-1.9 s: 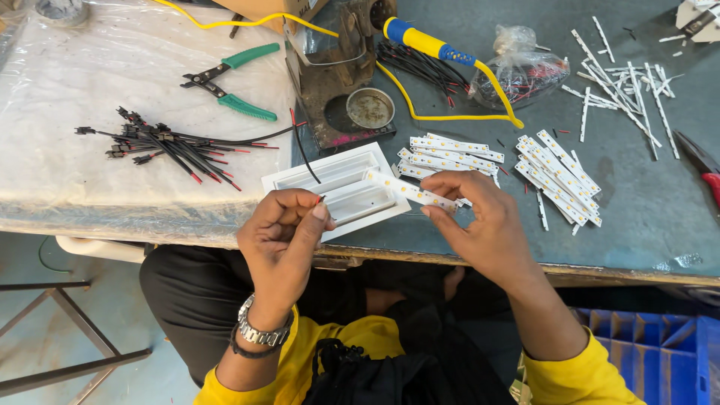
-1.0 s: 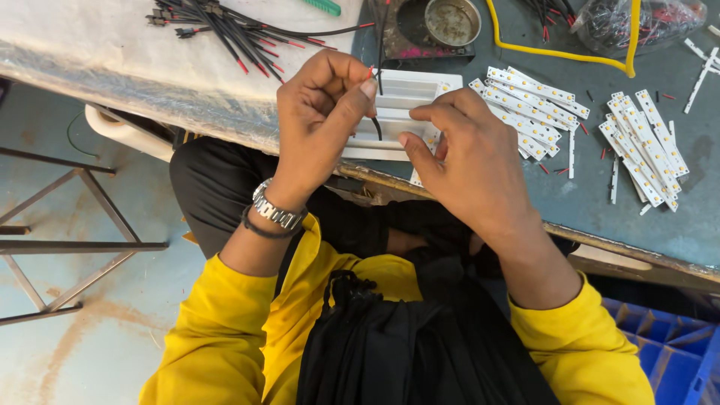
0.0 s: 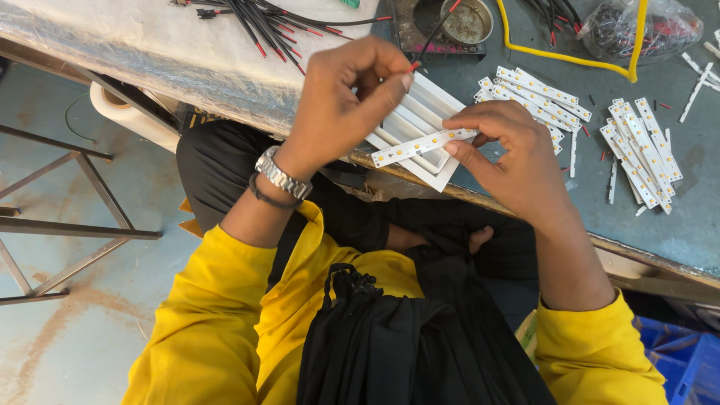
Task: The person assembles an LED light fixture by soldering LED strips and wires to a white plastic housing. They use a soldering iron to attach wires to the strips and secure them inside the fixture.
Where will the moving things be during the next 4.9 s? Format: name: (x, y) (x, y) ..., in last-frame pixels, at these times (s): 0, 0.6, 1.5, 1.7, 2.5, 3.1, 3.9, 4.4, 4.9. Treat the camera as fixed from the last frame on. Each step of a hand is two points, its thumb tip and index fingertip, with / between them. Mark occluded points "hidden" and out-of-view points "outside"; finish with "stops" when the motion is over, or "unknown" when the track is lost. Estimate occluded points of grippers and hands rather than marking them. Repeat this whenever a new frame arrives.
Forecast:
white plastic light housing: (411, 126) (407, 111) stops
black wire with red tip: (407, 74) (410, 159) (398, 157) (400, 155) (395, 149) stops
left hand: (403, 80)/(401, 76) (405, 166)/(410, 151) (395, 159)/(394, 152) (396, 160)/(396, 153) (393, 157)/(390, 150) stops
right hand: (447, 148)/(448, 123) (451, 156)/(442, 133) (445, 163)/(444, 139) (445, 164)/(444, 140) (445, 165)/(443, 143) (445, 164)/(443, 143) (555, 29)/(581, 1) unknown

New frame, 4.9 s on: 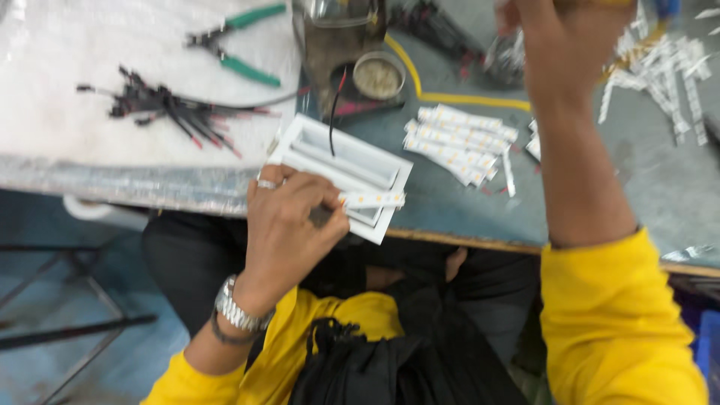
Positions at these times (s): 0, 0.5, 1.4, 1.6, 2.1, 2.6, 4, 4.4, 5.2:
yellow and blue soldering iron: (630, 3) (626, 128) (596, 204) (590, 204) (593, 201) (606, 145) (495, 188) (509, 185) (506, 188)
right hand: outside (668, 120)/(637, 124) (607, 193)/(602, 201) (599, 193)/(591, 202) (611, 190)/(621, 192) (642, 145)/(617, 163) (498, 171)/(489, 180) (518, 167)/(509, 171) (518, 169)/(509, 173)

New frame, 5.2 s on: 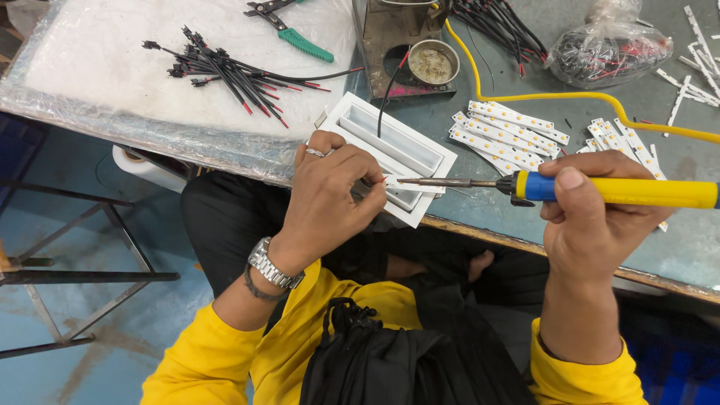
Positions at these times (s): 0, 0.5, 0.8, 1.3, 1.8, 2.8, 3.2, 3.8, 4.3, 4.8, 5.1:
white LED strip: (409, 185) (411, 183) (409, 182) (408, 184) (413, 181) (414, 179) (414, 178) (416, 180) (415, 178) (425, 142) (399, 160)
yellow and blue soldering iron: (557, 188) (557, 187) (561, 187) (556, 191) (548, 192) (546, 189) (544, 189) (558, 193) (597, 137) (530, 127) (507, 124)
black wire with red tip: (379, 180) (380, 180) (381, 178) (379, 179) (382, 178) (383, 177) (384, 176) (385, 177) (385, 176) (368, 141) (388, 152)
left hand: (379, 187)/(373, 185) (380, 187)/(374, 184) (380, 183)/(374, 182) (380, 184)/(373, 185) (383, 185)/(377, 185) (383, 185)/(377, 184) (383, 184)/(377, 183) (383, 184)/(378, 183) (387, 181)/(377, 180) (399, 149)/(390, 144) (381, 151)/(380, 148)
right hand: (570, 172)/(558, 176) (578, 172)/(572, 181) (585, 171)/(591, 185) (572, 176)/(562, 181) (563, 178)/(555, 187) (563, 175)/(557, 179) (556, 174)/(549, 184) (573, 182)/(573, 181) (607, 171)/(620, 135) (478, 160)/(524, 138) (445, 154)/(497, 131)

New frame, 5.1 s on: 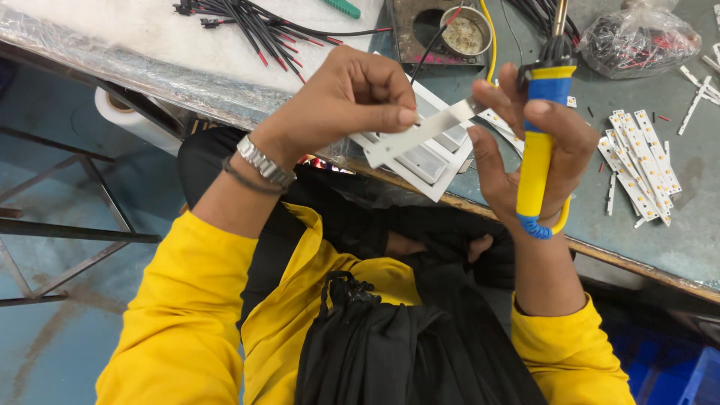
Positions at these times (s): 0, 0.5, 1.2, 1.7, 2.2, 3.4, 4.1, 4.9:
white LED strip: (425, 132) (427, 96) (430, 162) (425, 156) (430, 159) (426, 169) stops
yellow and blue soldering iron: (546, 104) (530, 131) (513, 133) (500, 140) (503, 137) (498, 149) stops
black wire with red tip: (414, 123) (386, 117) (412, 149) (408, 144) (399, 152) (397, 159) stops
left hand: (408, 120)/(405, 117) (416, 88)/(409, 93) (423, 159)/(411, 152) (408, 150)/(406, 140) (416, 162)/(403, 158) (408, 165)/(396, 163) stops
right hand: (471, 131)/(537, 109) (442, 163)/(517, 150) (451, 174)/(506, 140) (441, 172)/(488, 144) (443, 170)/(491, 146) (437, 183)/(488, 158) (439, 184)/(486, 157) (439, 183)/(482, 153)

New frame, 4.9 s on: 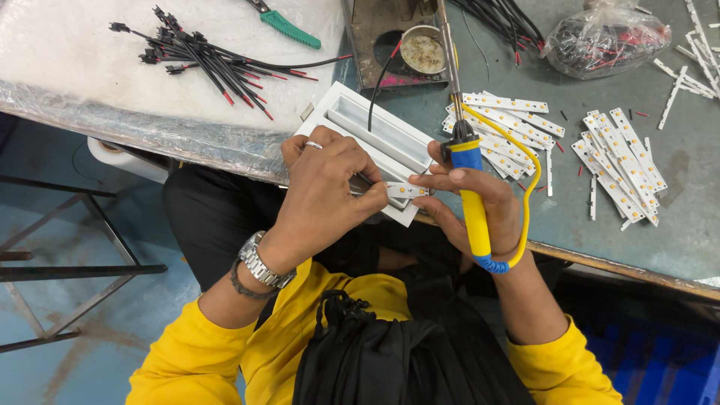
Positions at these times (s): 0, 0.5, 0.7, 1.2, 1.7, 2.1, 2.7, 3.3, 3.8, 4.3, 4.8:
yellow and blue soldering iron: (466, 160) (461, 153) (459, 150) (461, 147) (595, 196) (589, 232) (539, 225) (560, 223) (527, 225) (626, 209) (612, 221)
right hand: (417, 201)/(452, 171) (420, 198)/(449, 168) (419, 198)/(448, 164) (415, 197)/(451, 164) (606, 228)/(619, 190) (627, 233)/(615, 226) (534, 214)/(538, 206) (553, 214)/(554, 203) (517, 216)/(519, 203) (641, 199)/(632, 200) (627, 212)/(641, 212)

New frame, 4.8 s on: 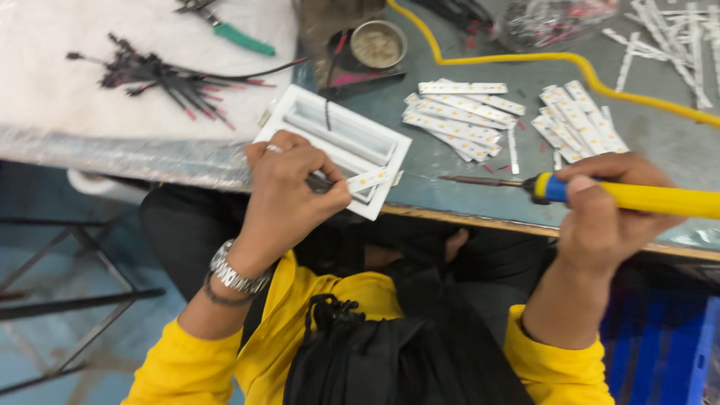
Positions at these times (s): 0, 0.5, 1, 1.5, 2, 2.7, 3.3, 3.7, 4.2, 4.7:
yellow and blue soldering iron: (574, 191) (563, 195) (556, 189) (600, 165) (534, 192) (491, 193) (489, 198) (486, 210) (509, 202) (542, 177)
right hand: (585, 182)/(600, 179) (559, 183)/(550, 186) (553, 175)/(553, 176) (638, 165)/(621, 168) (553, 189)/(555, 176) (490, 188)/(491, 175) (484, 193)/(485, 178) (476, 208)/(475, 191) (506, 197)/(507, 187) (559, 176)/(569, 146)

